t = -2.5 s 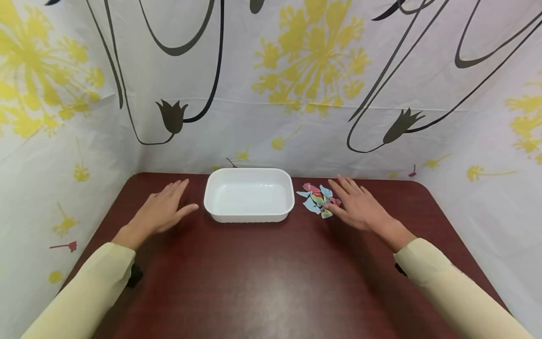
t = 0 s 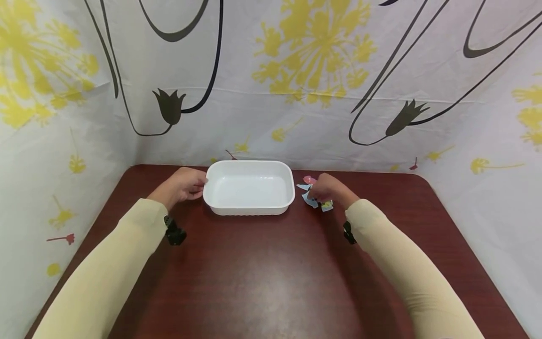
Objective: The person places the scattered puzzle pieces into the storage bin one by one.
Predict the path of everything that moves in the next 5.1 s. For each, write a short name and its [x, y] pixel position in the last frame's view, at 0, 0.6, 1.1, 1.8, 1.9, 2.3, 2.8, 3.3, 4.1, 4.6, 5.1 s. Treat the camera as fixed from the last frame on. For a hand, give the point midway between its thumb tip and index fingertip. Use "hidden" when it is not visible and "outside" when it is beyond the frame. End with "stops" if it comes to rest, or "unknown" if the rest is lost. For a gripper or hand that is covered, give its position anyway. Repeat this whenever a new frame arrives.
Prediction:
light blue puzzle piece: [309, 200] [306, 198] [304, 193] [308, 181] [309, 181] [311, 178] [307, 174] [301, 169] [274, 173] [263, 174] [254, 179]
right hand: [317, 197] [315, 202] [315, 198] [316, 185] [317, 183] [319, 176] [316, 169] [308, 162] [283, 165] [271, 166] [262, 172]

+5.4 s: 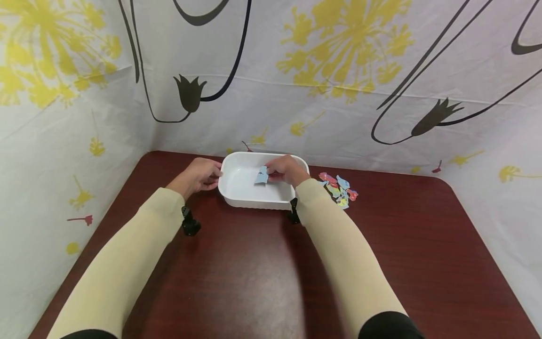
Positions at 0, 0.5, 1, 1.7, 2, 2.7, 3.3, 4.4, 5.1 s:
light blue puzzle piece: [262, 175] [254, 177] [246, 177] [242, 177] stops
right hand: [271, 170] [263, 172] [257, 172] [255, 172] [255, 172] [254, 170] [260, 163] [287, 162] [305, 164]

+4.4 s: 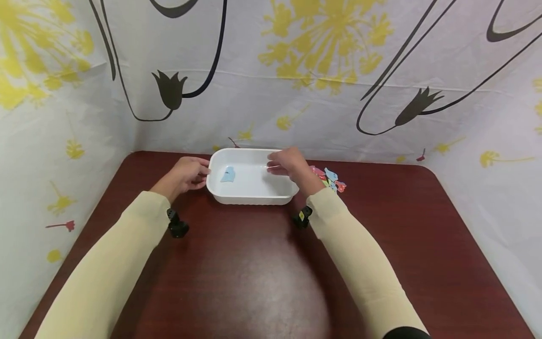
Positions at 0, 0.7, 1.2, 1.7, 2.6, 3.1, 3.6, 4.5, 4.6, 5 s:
right hand: [275, 157] [292, 159] [310, 160] [325, 169] [330, 179] [328, 183] [325, 180] [328, 175] [327, 174] [326, 170]

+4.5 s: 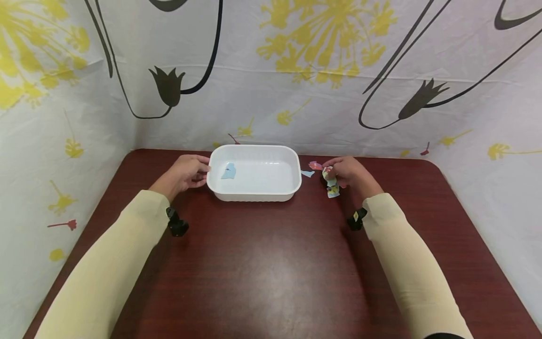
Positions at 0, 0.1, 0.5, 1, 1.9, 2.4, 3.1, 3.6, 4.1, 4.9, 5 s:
green and red puzzle pieces: [328, 173] [328, 173] [323, 173] [320, 167] [302, 163] [286, 162] [269, 165] [254, 169] [246, 171] stops
right hand: [330, 172] [329, 170] [328, 167] [323, 160] [306, 158] [290, 157] [274, 160] [263, 166] [256, 169] stops

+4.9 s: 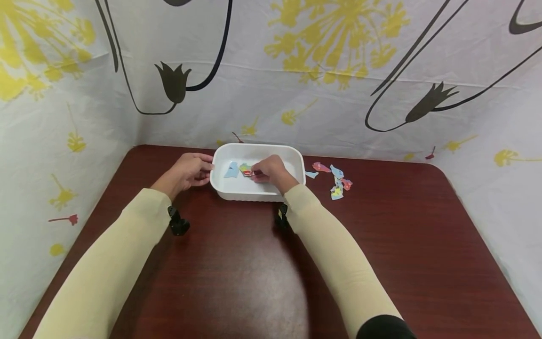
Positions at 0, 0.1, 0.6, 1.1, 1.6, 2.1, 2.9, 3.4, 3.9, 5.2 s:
right hand: [258, 169] [259, 168] [263, 166] [276, 159] [291, 154] [307, 154] [333, 164] [339, 180] [344, 192] [341, 197]

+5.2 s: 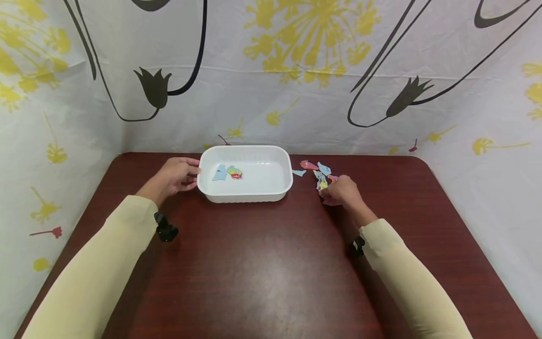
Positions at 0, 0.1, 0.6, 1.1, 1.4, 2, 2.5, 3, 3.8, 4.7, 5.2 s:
blue and yellow puzzle pieces: [322, 184] [322, 181] [321, 173] [322, 170] [319, 168] [303, 153] [282, 149] [264, 159] [248, 172] stops
right hand: [328, 193] [328, 192] [329, 179] [328, 169] [326, 162] [309, 146] [289, 145] [273, 155] [259, 169] [263, 173] [265, 161]

